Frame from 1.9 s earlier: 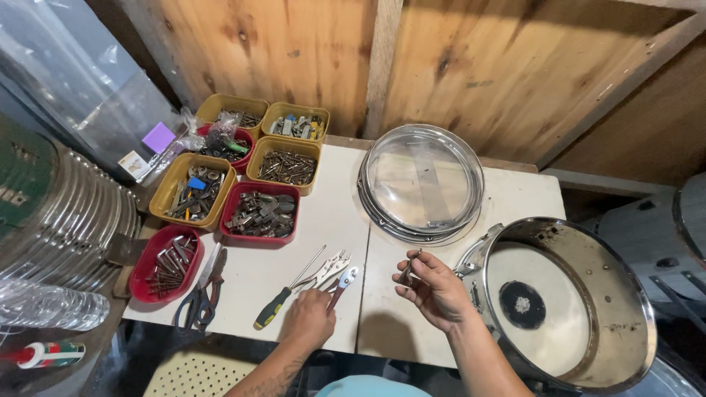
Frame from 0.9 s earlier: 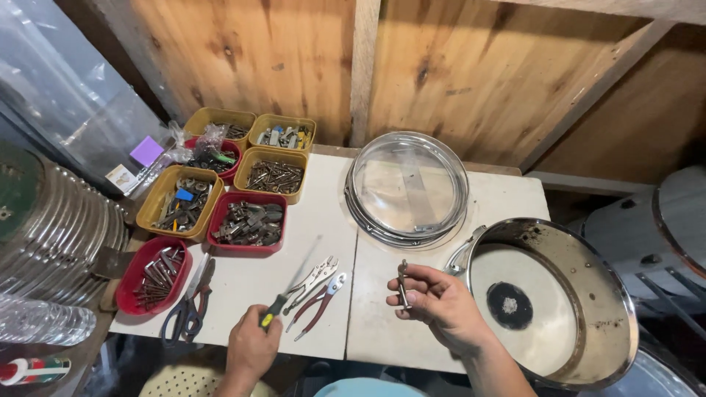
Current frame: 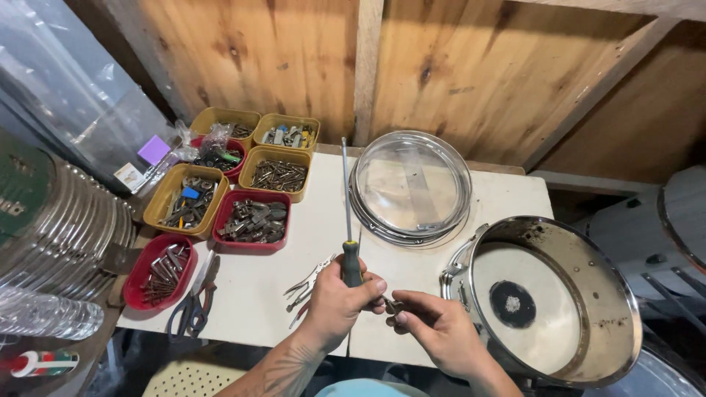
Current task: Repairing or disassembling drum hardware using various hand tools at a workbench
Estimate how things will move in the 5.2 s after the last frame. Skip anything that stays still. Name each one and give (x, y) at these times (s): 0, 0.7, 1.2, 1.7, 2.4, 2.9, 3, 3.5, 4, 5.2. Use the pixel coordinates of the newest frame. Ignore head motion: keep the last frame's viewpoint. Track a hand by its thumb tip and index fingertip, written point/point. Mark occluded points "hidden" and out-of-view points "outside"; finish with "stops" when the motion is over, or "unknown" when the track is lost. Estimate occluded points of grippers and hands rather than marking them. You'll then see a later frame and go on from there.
green and yellow screwdriver: (350, 237) (364, 277) (371, 315) (372, 314) (373, 317) (364, 319) (364, 319) (360, 315) (384, 324) (399, 266)
small metal drum strainer part: (394, 309) (424, 279) (453, 267) (451, 270) (455, 269) (451, 272) (450, 272) (446, 272) (456, 283) (410, 302)
left hand: (383, 282)/(363, 271) (356, 315)/(346, 281) (336, 344)/(346, 318) (332, 341)/(350, 320) (345, 343)/(347, 320) (335, 344)/(332, 320) (333, 344)/(332, 324) (325, 337)/(328, 319) (354, 346)/(356, 325) (392, 305)/(383, 288)
right hand: (400, 317)/(394, 296) (433, 287)/(427, 285) (462, 277)/(457, 272) (460, 279)/(455, 274) (463, 277)/(458, 270) (456, 280)/(453, 271) (456, 282)/(453, 272) (452, 285)/(447, 274) (465, 253)/(435, 254) (396, 312)/(398, 290)

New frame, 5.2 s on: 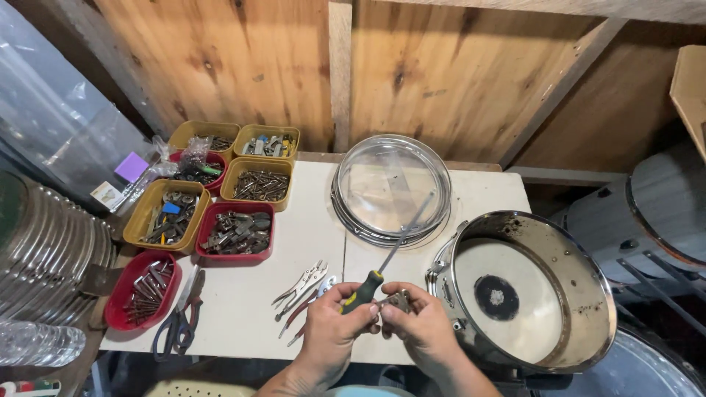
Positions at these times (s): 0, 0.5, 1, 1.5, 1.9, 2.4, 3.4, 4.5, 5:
green and yellow screwdriver: (382, 268) (380, 293) (356, 321) (352, 322) (350, 320) (352, 313) (339, 322) (269, 288) (266, 287)
small metal drum strainer part: (395, 302) (449, 267) (441, 279) (437, 280) (433, 278) (428, 279) (419, 282) (409, 294) (409, 308)
left hand: (377, 306)/(368, 291) (365, 329)/(358, 304) (319, 348)/(333, 324) (311, 350)/(328, 327) (310, 347)/(330, 329) (324, 337)/(336, 332) (313, 352)/(314, 323) (258, 317)/(256, 298) (309, 335)/(304, 321)
right hand: (381, 313)/(383, 292) (440, 270)/(425, 260) (433, 287)/(425, 259) (435, 289)/(423, 263) (431, 287)/(420, 264) (429, 291)/(416, 269) (419, 295)/(410, 271) (408, 307)/(390, 288) (407, 316)/(391, 295)

